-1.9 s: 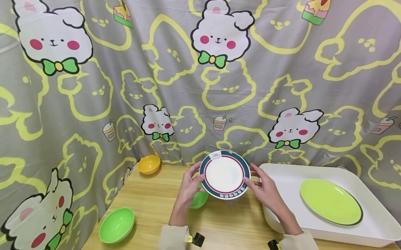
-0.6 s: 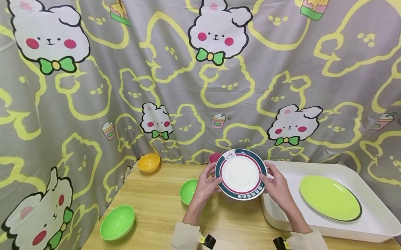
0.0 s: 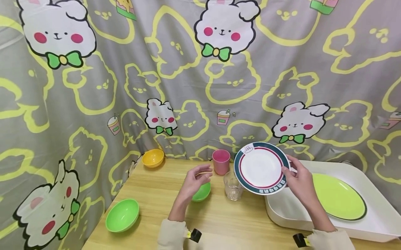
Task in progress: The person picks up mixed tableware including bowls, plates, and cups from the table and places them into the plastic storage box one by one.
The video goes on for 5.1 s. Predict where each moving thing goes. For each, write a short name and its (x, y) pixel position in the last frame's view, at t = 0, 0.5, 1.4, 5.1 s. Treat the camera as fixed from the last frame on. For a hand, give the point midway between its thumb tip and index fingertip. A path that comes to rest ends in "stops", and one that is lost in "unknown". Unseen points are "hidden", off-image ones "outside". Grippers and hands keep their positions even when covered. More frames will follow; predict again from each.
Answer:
white plate with teal and red rim: (262, 168) (286, 175) (328, 186) hidden
green plastic bowl: (122, 215) (122, 215) (122, 215) (138, 195)
left hand: (210, 171) (197, 174) (177, 177) (126, 193)
right hand: (286, 162) (314, 166) (360, 176) unknown

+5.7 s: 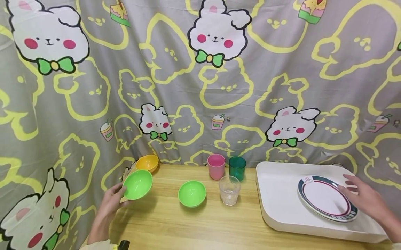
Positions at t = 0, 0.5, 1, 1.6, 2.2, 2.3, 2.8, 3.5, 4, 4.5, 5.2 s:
green plastic bowl: (137, 185) (143, 179) (150, 175) (158, 170) (170, 168) (173, 168) (181, 167) (187, 167) (193, 169) (200, 171) (210, 177)
left hand: (125, 186) (130, 181) (137, 176) (146, 171) (159, 168) (161, 167) (169, 166) (176, 167) (182, 168) (189, 169) (199, 172)
right hand: (345, 182) (335, 178) (324, 174) (315, 170) (297, 169) (295, 168) (283, 166) (272, 161) (261, 162) (251, 165) (234, 172)

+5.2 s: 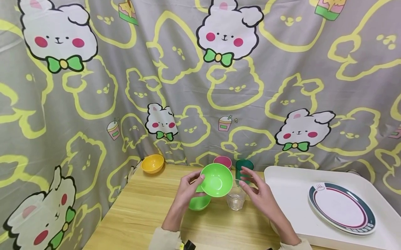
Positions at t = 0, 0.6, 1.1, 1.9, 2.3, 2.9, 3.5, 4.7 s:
green plastic bowl: (216, 180) (227, 183) (230, 183) (257, 178) (279, 176) (290, 179) (284, 182) (286, 184)
green plastic bowl: (199, 203) (199, 203) (199, 203) (199, 203) (199, 203) (199, 203) (199, 196) (195, 192)
left hand: (205, 175) (215, 177) (217, 177) (208, 177) (199, 180) (193, 185) (190, 188) (186, 183)
right hand: (242, 176) (239, 178) (241, 178) (269, 172) (289, 169) (298, 169) (296, 178) (297, 175)

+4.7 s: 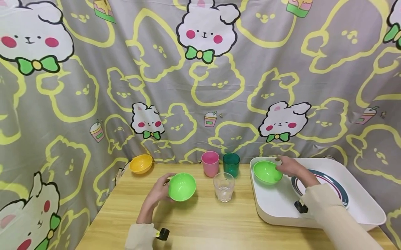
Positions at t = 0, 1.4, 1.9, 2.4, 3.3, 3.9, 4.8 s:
green plastic bowl: (182, 187) (194, 168) (202, 168) (210, 168) (224, 171) (229, 170) (258, 165)
left hand: (175, 181) (183, 166) (190, 165) (198, 165) (213, 165) (217, 166) (185, 170)
right hand: (279, 164) (256, 161) (241, 161) (233, 163) (235, 165) (240, 162) (270, 154)

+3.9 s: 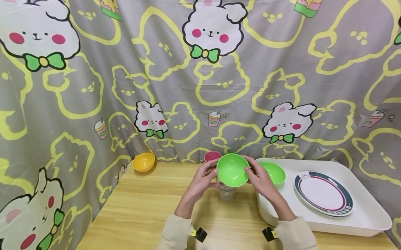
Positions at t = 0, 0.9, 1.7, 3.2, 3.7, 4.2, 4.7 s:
green plastic bowl: (233, 170) (262, 166) (272, 171) (275, 176) (276, 176) (272, 177) (272, 177)
yellow-orange plastic bowl: (143, 162) (143, 162) (143, 162) (144, 162) (144, 163) (146, 164) (154, 166)
left hand: (220, 166) (188, 169) (160, 167) (137, 170) (136, 171) (135, 170) (144, 169)
right hand: (244, 162) (274, 156) (284, 160) (284, 169) (282, 167) (280, 164) (281, 161)

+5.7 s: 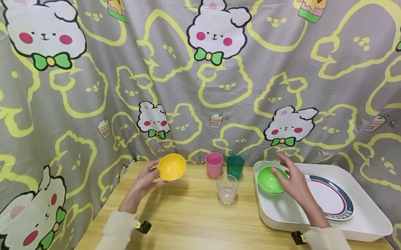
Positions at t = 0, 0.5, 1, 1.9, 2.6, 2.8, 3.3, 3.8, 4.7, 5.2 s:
yellow-orange plastic bowl: (172, 167) (183, 169) (196, 170) (218, 173) (227, 175) (229, 175) (239, 175) (252, 173) (273, 171) (274, 176)
left hand: (161, 167) (172, 169) (186, 169) (206, 169) (216, 171) (218, 171) (224, 171) (224, 178) (227, 186) (228, 187)
right hand: (276, 162) (266, 165) (251, 168) (239, 168) (238, 170) (240, 171) (251, 168) (265, 166) (287, 164) (284, 166)

